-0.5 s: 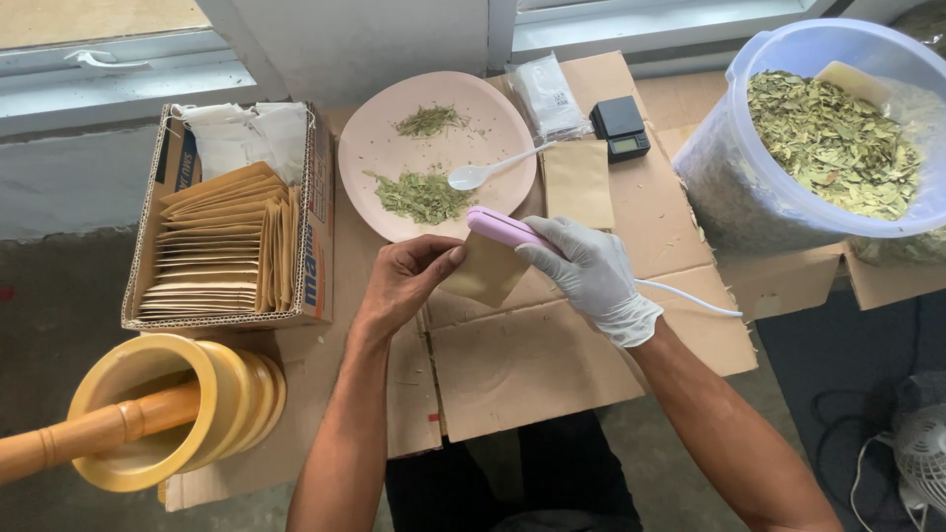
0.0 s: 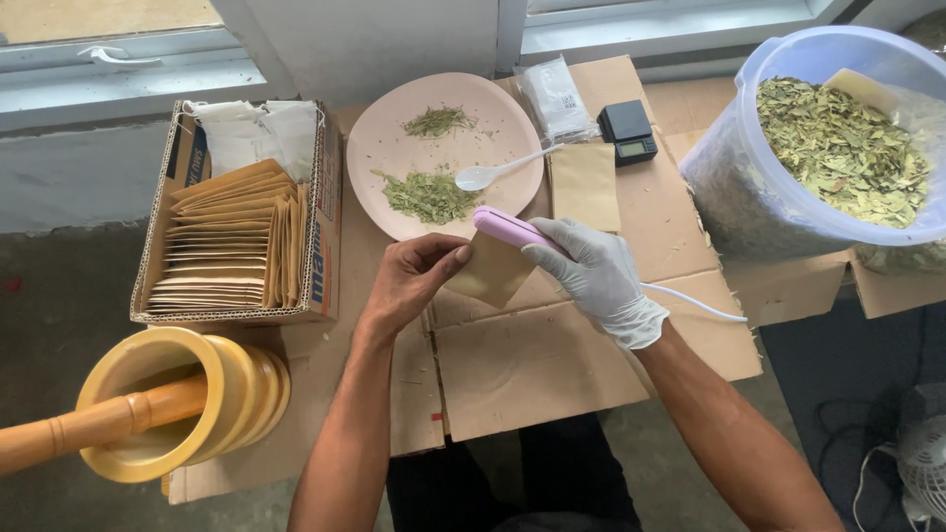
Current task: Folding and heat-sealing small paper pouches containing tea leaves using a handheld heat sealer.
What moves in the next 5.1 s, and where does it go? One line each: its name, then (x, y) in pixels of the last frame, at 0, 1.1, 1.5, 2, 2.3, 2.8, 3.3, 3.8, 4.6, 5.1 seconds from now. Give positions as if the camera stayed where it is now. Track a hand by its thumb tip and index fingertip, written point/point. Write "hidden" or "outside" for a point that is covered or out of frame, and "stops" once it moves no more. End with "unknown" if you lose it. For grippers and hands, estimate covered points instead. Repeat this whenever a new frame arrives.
pink handheld heat sealer: (538, 241) (539, 241) (540, 242) (540, 241) (540, 241) (558, 225) (659, 200) (660, 228) (665, 237) (665, 237)
small brown paper pouch: (491, 269) (491, 268) (491, 269) (492, 267) (490, 268) (492, 255) (475, 236) (471, 233) (468, 219) (476, 216)
left hand: (467, 251)/(476, 245) (468, 249)/(476, 242) (468, 250)/(476, 244) (466, 249)/(475, 242) (468, 250)/(476, 243) (466, 245)/(472, 238) (438, 230)/(446, 224) (435, 227)/(441, 223) (427, 227)/(435, 223) (434, 221)/(426, 192)
right hand: (525, 249)/(528, 224) (526, 247)/(527, 224) (526, 247)/(527, 222) (525, 247)/(527, 224) (526, 248)/(528, 224) (535, 238)/(546, 194) (631, 209)/(668, 167) (631, 229)/(676, 196) (526, 237)/(527, 220) (517, 230)/(518, 228)

